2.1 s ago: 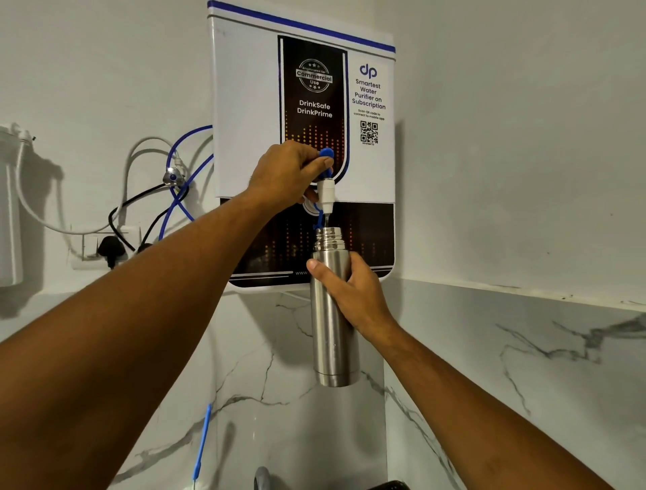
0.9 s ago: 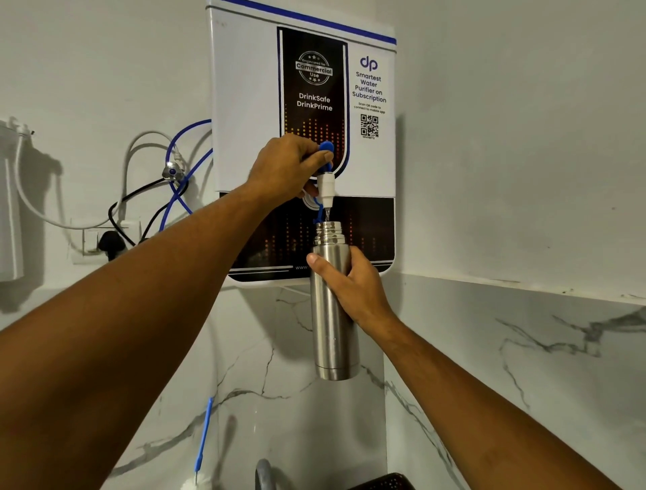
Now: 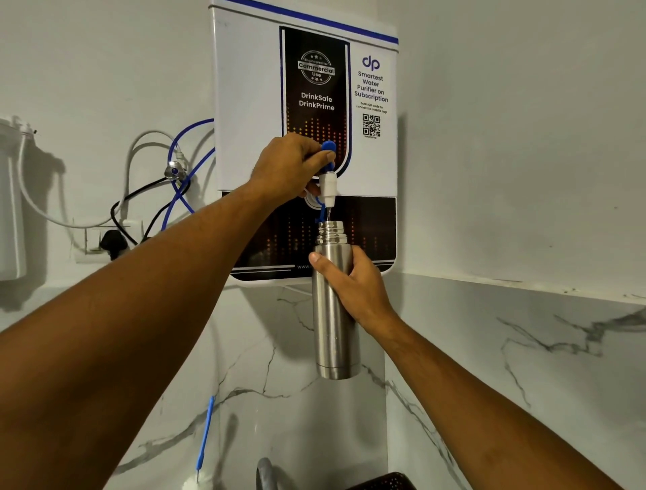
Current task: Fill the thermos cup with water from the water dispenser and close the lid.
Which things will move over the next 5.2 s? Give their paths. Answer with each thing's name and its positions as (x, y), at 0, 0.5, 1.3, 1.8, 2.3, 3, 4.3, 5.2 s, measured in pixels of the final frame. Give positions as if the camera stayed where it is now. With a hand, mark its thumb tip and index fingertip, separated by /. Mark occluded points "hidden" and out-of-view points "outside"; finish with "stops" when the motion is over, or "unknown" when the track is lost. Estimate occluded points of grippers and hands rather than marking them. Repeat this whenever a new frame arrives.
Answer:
stainless steel thermos body: (335, 301) (335, 301) (335, 301) (336, 301) (335, 301) (335, 301) (335, 300) (292, 462)
blue dispenser tap lever: (329, 152) (329, 152) (329, 152) (329, 152) (330, 151) (328, 151) (329, 151) (317, 178)
left hand: (328, 150)/(326, 162) (330, 150)/(326, 162) (330, 150)/(326, 161) (330, 150)/(325, 161) (329, 151)/(325, 162) (330, 150)/(326, 161) (329, 150)/(327, 161) (258, 426)/(265, 388)
right hand: (318, 253)/(329, 251) (317, 255)/(330, 251) (318, 255)/(330, 251) (318, 253)/(330, 250) (319, 253)/(329, 250) (318, 254)/(330, 249) (318, 255)/(330, 251) (267, 414)/(287, 389)

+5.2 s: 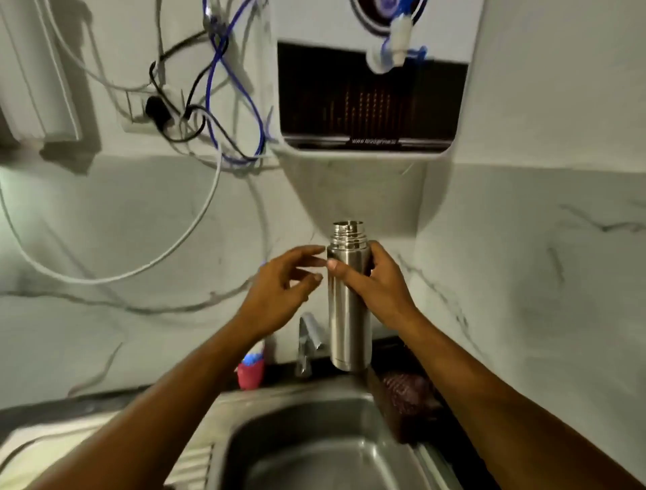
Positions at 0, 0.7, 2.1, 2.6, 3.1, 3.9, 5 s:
stainless steel thermos body: (349, 298) (186, 398) (251, 428) (271, 435) (269, 440) (255, 445) (253, 441)
black thermos stopper: hidden outside (236, 356) (258, 385) (255, 389) (248, 388) (242, 385)
left hand: (319, 273)/(323, 245) (203, 419)/(189, 389) (266, 451)/(257, 400) (289, 455)/(280, 399) (280, 465)/(279, 414) (269, 461)/(272, 407) (276, 448)/(265, 398)
right hand: (330, 261)/(344, 246) (193, 413)/(217, 381) (260, 371)/(259, 334) (260, 406)/(272, 372) (261, 416)/(263, 343) (233, 407)/(259, 340) (229, 385)/(246, 377)

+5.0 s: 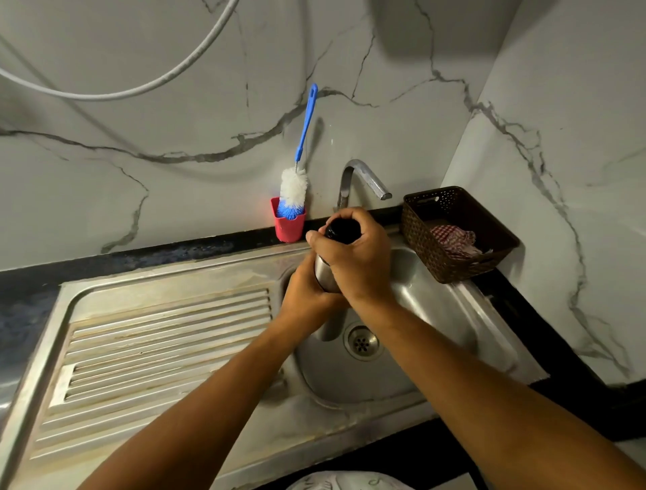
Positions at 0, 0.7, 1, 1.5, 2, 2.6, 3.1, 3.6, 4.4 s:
stainless steel thermos body: (331, 286) (327, 285) (327, 288) (327, 289) (332, 288) (333, 290) (224, 276) (189, 318) (310, 288)
black thermos stopper: (343, 231) (337, 230) (336, 231) (336, 231) (335, 228) (340, 232) (203, 221) (165, 264) hidden
stainless steel thermos cup lid: (253, 380) (253, 380) (253, 380) (253, 380) (253, 380) (253, 380) (253, 380) (253, 368) (313, 237)
left hand: (357, 291)/(336, 248) (355, 287)/(329, 247) (349, 294)/(331, 253) (361, 288)/(333, 250) (354, 296)/(345, 249) (365, 288)/(337, 250) (257, 270)/(217, 245) (221, 307)/(181, 285) (336, 295)/(314, 250)
right hand: (309, 235)/(327, 226) (307, 236)/(319, 226) (308, 259)/(311, 196) (308, 242)/(317, 229) (308, 254)/(303, 224) (313, 243)/(318, 230) (267, 305)/(280, 280) (254, 385)/(245, 347) (331, 258)/(297, 222)

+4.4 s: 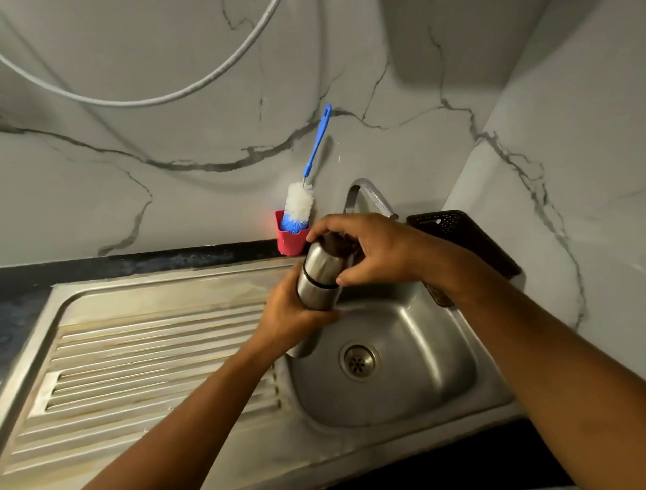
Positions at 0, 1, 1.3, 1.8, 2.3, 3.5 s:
stainless steel thermos body: (313, 306) (308, 306) (310, 315) (310, 315) (316, 322) (175, 343)
stainless steel thermos cup lid: (328, 259) (324, 255) (326, 258) (325, 252) (318, 261) (131, 308)
left hand: (339, 315)/(319, 268) (341, 306)/(320, 264) (336, 317)/(320, 273) (339, 316)/(326, 268) (348, 321)/(325, 272) (199, 333)/(173, 293)
right hand: (339, 278)/(307, 239) (281, 255)/(315, 228) (311, 280)/(313, 198) (292, 273)/(312, 215) (292, 272)/(303, 243) (146, 329)/(162, 265)

